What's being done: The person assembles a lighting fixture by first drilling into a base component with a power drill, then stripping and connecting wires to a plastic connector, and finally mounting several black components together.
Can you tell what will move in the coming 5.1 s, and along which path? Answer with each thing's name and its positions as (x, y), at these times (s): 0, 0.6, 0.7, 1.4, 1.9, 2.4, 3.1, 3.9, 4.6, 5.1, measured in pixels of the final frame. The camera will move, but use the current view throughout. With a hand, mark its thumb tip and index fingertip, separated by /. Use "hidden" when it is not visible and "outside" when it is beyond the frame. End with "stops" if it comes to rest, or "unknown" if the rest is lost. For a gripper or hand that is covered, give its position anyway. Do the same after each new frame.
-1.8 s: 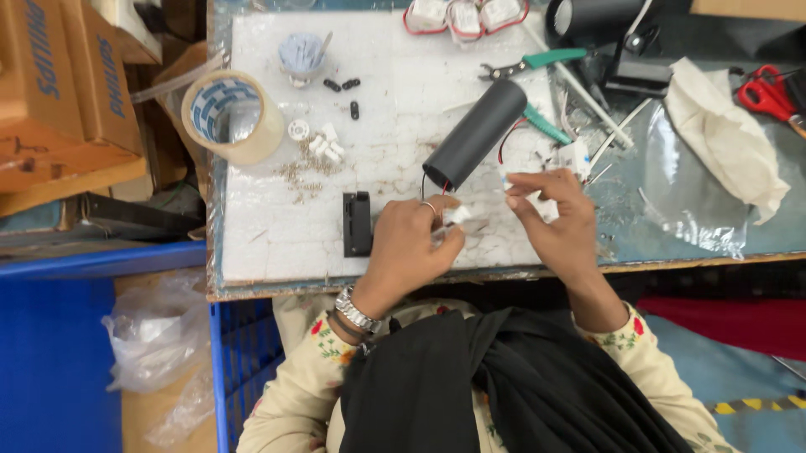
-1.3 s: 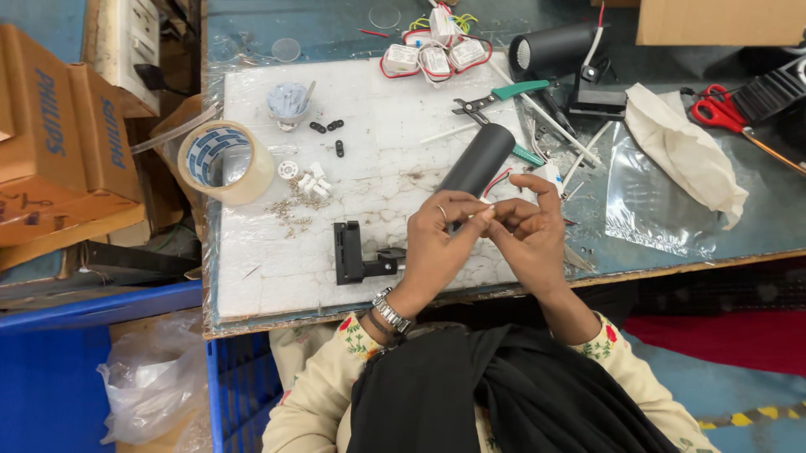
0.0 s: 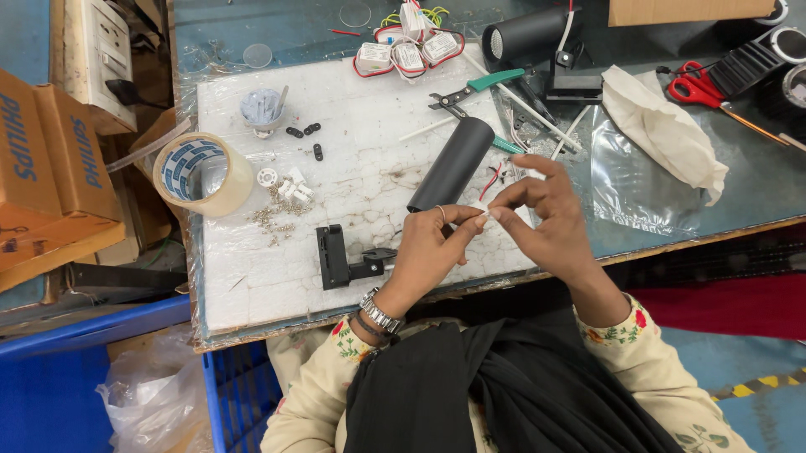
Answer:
white LED driver with wires: (480, 208) (474, 209) (474, 209) (475, 211) (473, 210) (473, 210) (472, 211) (469, 213) stops
right hand: (496, 212)/(520, 158) (491, 216)/(505, 171) (492, 216)/(512, 162) (490, 216)/(508, 160) (491, 216)/(508, 159) (493, 211)/(506, 166) (489, 215)/(505, 170) (489, 224)/(483, 172) (488, 224)/(493, 185) (479, 224)/(478, 194)

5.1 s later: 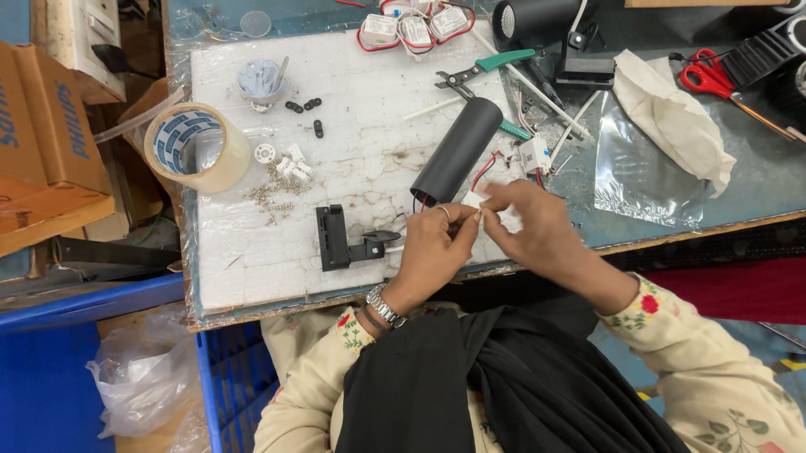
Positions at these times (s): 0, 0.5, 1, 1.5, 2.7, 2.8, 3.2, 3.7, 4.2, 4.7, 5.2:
white LED driver with wires: (472, 200) (473, 203) (472, 203) (472, 200) (469, 201) (471, 199) (468, 211) (477, 216) (483, 224) (506, 221) (497, 218)
small white wire connector: hidden hidden hidden hidden hidden hidden hidden hidden (433, 228) (417, 228) (419, 244)
left hand: (478, 215)/(479, 216) (482, 226)/(484, 228) (479, 224)/(482, 226) (475, 220)/(479, 219) (481, 223)/(479, 224) (480, 221)/(478, 223) (455, 213)/(454, 212) (454, 216)/(446, 219) (415, 264)/(413, 226) (419, 241)/(420, 228) (431, 256)/(426, 238)
right hand: (487, 213)/(487, 182) (493, 216)/(467, 156) (484, 222)/(470, 161) (499, 206)/(493, 145) (484, 218)/(486, 177) (483, 215)/(486, 180) (462, 226)/(461, 186) (459, 217)/(461, 218) (458, 226)/(464, 220) (472, 229)/(477, 225) (456, 238)/(458, 234)

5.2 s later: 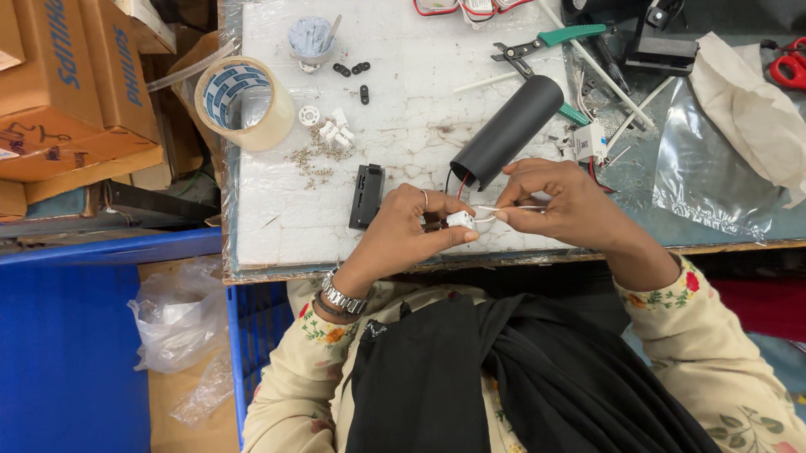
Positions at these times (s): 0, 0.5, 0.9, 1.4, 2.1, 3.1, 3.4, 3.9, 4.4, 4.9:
white LED driver with wires: (548, 201) (540, 206) (542, 203) (528, 211) (534, 198) (540, 195) (534, 202) (528, 216) (517, 222) (506, 218)
small white wire connector: (461, 221) (456, 219) (456, 220) (458, 224) (453, 221) (443, 216) (438, 216) stops
black track adapter base: (366, 196) (365, 194) (366, 196) (365, 195) (365, 196) (350, 182) stops
left hand: (472, 235)/(468, 216) (473, 233)/(465, 219) (474, 234)/(467, 217) (471, 239)/(468, 221) (470, 233)/(463, 213) (457, 224)/(447, 213) (455, 224)/(444, 212) (455, 230)/(446, 215) (453, 233)/(442, 218) (452, 232)/(441, 221)
right hand: (501, 219)/(503, 215) (490, 215)/(495, 207) (492, 214)/(490, 205) (489, 220)/(491, 209) (498, 206)/(479, 180) (519, 218)/(519, 179) (532, 211)/(526, 176) (534, 198)/(519, 210) (476, 229)/(464, 197) (462, 221)/(457, 211)

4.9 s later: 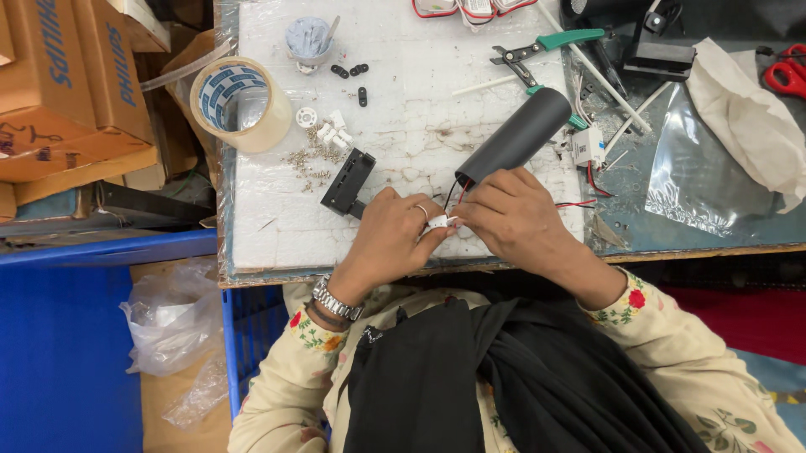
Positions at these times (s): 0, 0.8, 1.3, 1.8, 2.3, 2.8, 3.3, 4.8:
left hand: (452, 233)/(442, 222) (446, 228)/(435, 219) (439, 231)/(432, 214) (442, 232)/(437, 221) (443, 235)/(444, 225) (441, 234)/(439, 227) (443, 234)/(441, 218) (451, 215)/(460, 189)
right hand: (462, 222)/(457, 211) (472, 217)/(460, 205) (478, 217)/(473, 213) (466, 222)/(459, 211) (463, 223)/(454, 215) (467, 226)/(453, 215) (464, 219)/(456, 208) (515, 226)/(503, 194)

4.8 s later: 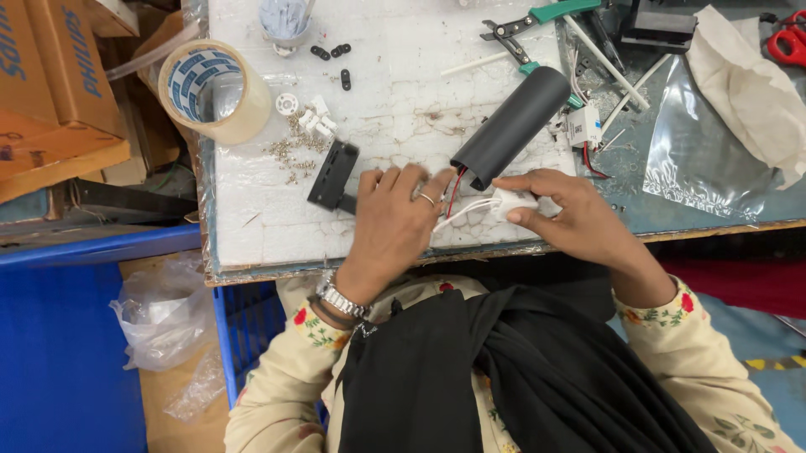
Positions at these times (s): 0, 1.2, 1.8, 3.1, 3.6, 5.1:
white LED driver with wires: (514, 204) (504, 225) (510, 217) (508, 209) (500, 208) (522, 204)
black track adapter base: (332, 175) (334, 186) (335, 187) stops
left hand: (442, 207)/(450, 179) (452, 227)/(448, 221) (445, 219)/(443, 219) (456, 222)/(444, 219) (451, 218)/(443, 213) (451, 237)/(442, 216)
right hand: (508, 217)/(496, 183) (467, 220)/(451, 192) (508, 219)/(493, 182) (514, 226)/(500, 195) (458, 223)/(448, 185) (476, 213)/(477, 206)

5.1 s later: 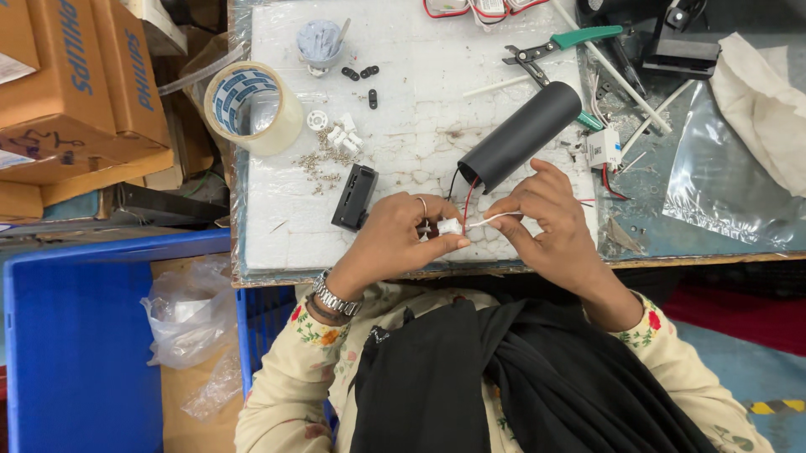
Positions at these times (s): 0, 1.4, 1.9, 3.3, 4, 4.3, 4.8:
white LED driver with wires: (535, 214) (520, 213) (518, 215) (516, 216) (521, 218) (536, 219) (537, 219)
right hand: (490, 222)/(491, 215) (484, 223)/(479, 216) (475, 224)/(472, 221) (476, 231)/(474, 222) (479, 234)/(481, 229) (488, 229)/(493, 223) (495, 227)/(497, 222)

